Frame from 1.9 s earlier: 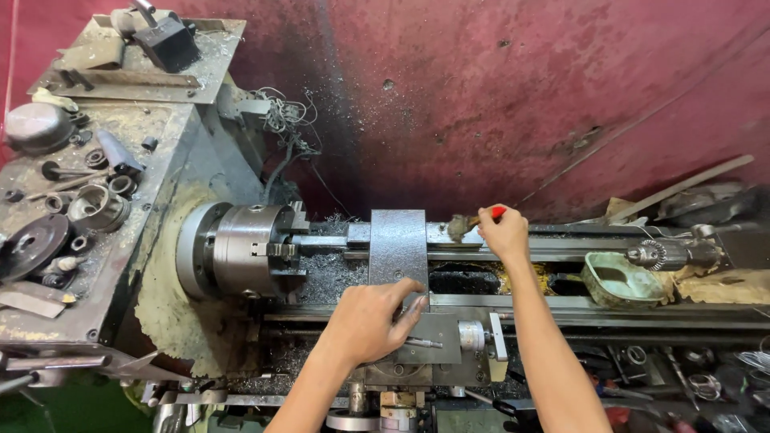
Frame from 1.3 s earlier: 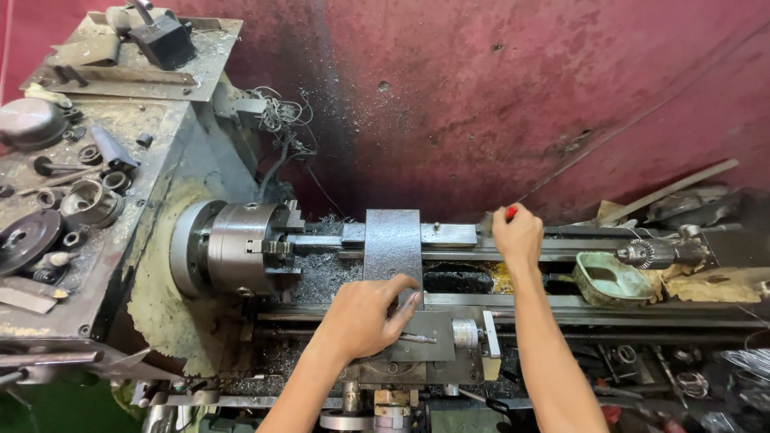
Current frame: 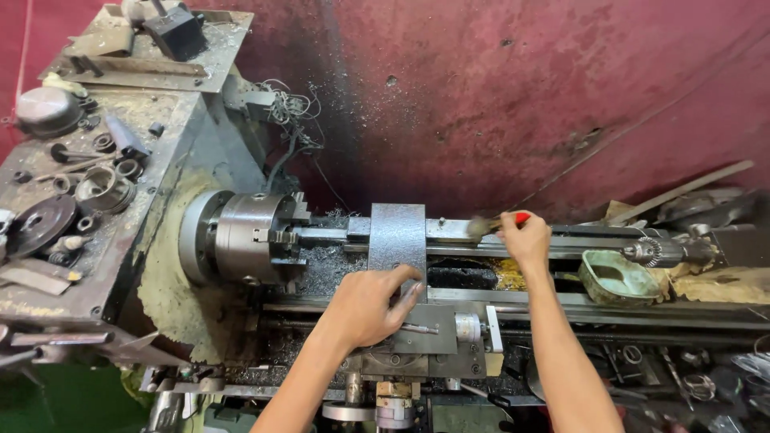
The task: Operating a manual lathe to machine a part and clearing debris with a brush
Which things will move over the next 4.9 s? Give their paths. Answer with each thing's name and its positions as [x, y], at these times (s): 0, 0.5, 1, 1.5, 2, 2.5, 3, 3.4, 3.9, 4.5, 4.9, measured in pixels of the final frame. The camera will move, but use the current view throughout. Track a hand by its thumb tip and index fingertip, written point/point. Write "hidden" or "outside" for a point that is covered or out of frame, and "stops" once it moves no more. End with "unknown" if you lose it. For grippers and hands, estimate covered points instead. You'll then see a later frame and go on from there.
red-handled brush: [498, 223] [522, 230] [534, 222] [512, 227] [523, 230] [511, 226] [524, 232] [561, 227] [541, 228] [526, 228] [511, 233]
left hand: [416, 290]/[420, 281] [415, 290]/[418, 280] [416, 290]/[418, 280] [418, 289]/[417, 281] [418, 292]/[417, 281] [417, 294]/[416, 283] [419, 294]/[414, 283] [419, 296]/[416, 286] [420, 294]/[408, 299] [423, 296]/[406, 305] [420, 295]/[400, 306]
right hand: [504, 217]/[502, 221] [531, 218]/[530, 224] [543, 215]/[543, 220] [515, 219]/[513, 227] [531, 220]/[529, 232] [519, 218]/[515, 229] [521, 225]/[523, 234] [563, 223]/[564, 231] [543, 222]/[545, 233] [525, 220]/[525, 229] [508, 228]/[510, 239]

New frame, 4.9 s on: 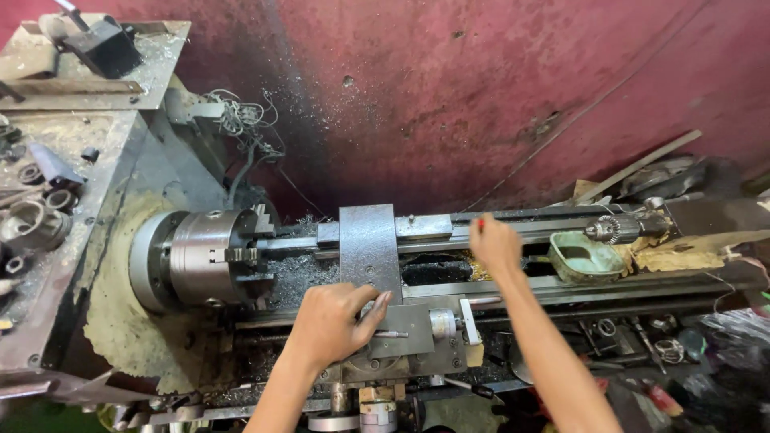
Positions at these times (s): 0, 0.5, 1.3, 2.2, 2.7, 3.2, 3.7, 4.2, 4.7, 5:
red-handled brush: [479, 225] [526, 217] [497, 222] [481, 230] [486, 231] [510, 226] [526, 211] [483, 222] stops
left hand: [386, 299]/[368, 313] [388, 304]/[371, 315] [387, 301]/[363, 314] [384, 307]/[374, 307] [387, 309]/[378, 304] [388, 311]/[382, 303] [387, 309]/[380, 303] [387, 309]/[380, 304] [385, 305]/[372, 307] [385, 304]/[371, 310]
right hand: [475, 221]/[478, 231] [527, 216]/[532, 222] [495, 219]/[501, 230] [482, 228]/[481, 230] [480, 233]/[484, 233] [506, 226]/[512, 231] [523, 209]/[526, 216] [488, 218]/[488, 222] [498, 213]/[497, 218] [493, 216]/[492, 228]

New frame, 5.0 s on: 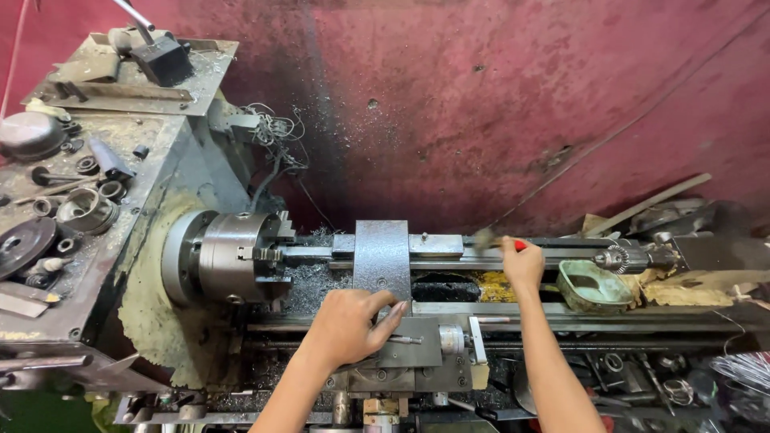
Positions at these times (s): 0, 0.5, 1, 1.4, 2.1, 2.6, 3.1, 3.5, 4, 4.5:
red-handled brush: [500, 242] [501, 247] [500, 248] [513, 244] [537, 242] [499, 249] [486, 244] [498, 244] [509, 245] [523, 241]
left hand: [403, 308]/[389, 313] [405, 309]/[391, 312] [404, 308]/[386, 316] [404, 309]/[386, 318] [404, 310]/[384, 321] [405, 312]/[382, 325] stops
right hand: [506, 238]/[504, 250] [509, 243]/[502, 254] [508, 245]/[503, 258] [521, 240]/[518, 251] [537, 239]/[537, 244] [508, 241]/[504, 251] [491, 238]/[490, 247] [498, 240]/[499, 255] [509, 242]/[515, 257] [519, 237]/[522, 253]

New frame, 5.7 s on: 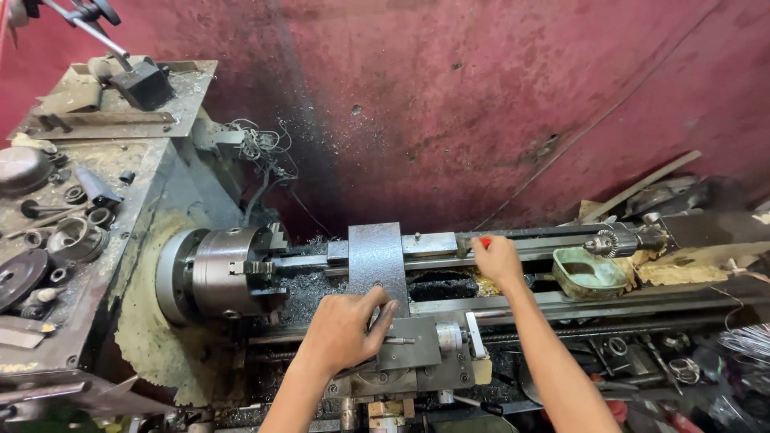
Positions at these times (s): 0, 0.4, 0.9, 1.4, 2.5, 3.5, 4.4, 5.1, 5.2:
red-handled brush: [476, 244] [478, 243] [486, 242] [509, 234] [496, 242] [518, 233] [474, 239] [487, 244] [507, 239]
left hand: [391, 309]/[379, 312] [399, 310]/[371, 326] [400, 313]/[376, 321] [403, 314]/[377, 322] [399, 312]/[376, 321] [396, 311]/[370, 327] stops
right hand: [473, 239]/[473, 246] [479, 237]/[479, 243] [492, 236]/[488, 247] [510, 232]/[510, 235] [494, 239]/[497, 245] [514, 231]/[520, 240] [474, 233]/[473, 251] [495, 236]/[490, 248] [512, 235]/[512, 242]

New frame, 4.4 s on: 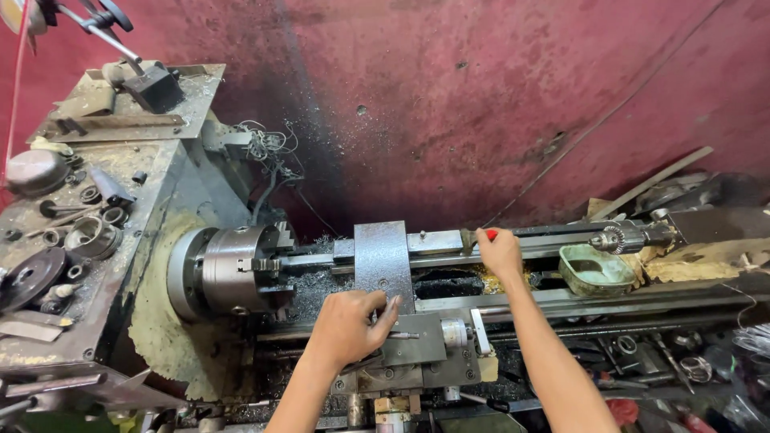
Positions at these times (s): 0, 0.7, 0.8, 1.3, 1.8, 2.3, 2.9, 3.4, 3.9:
red-handled brush: [479, 236] [492, 241] [512, 236] [489, 241] [485, 242] [512, 237] [519, 236] [528, 230] [500, 240]
right hand: [479, 230]/[478, 248] [499, 233]/[495, 245] [516, 232]/[517, 238] [496, 237]/[493, 244] [489, 239]/[488, 251] [511, 235]/[514, 247] [516, 234]/[517, 249] [527, 229]/[522, 243] [507, 234]/[503, 244]

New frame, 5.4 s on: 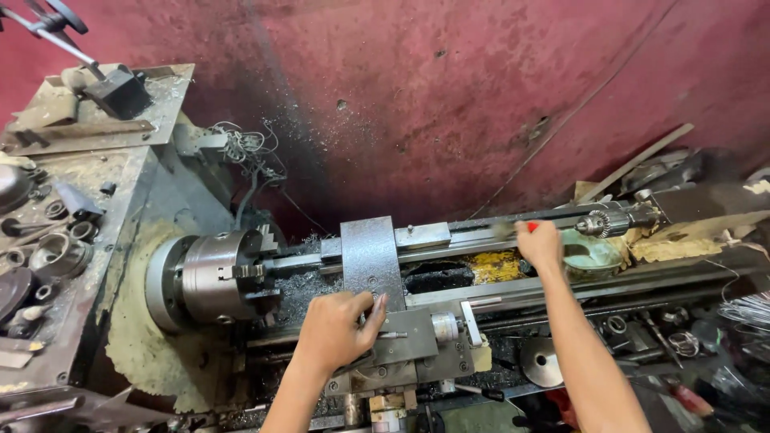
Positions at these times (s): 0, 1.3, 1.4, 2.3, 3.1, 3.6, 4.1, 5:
red-handled brush: [515, 227] [541, 239] [528, 244] [529, 257] [542, 261] [451, 255] [530, 239] [475, 247]
right hand: [519, 222]/[525, 228] [538, 239]/[540, 238] [525, 245]/[525, 246] [532, 261]/[532, 252] [542, 266]/[548, 260] [455, 255]/[454, 253] [528, 242]/[531, 245] [480, 248]/[477, 248]

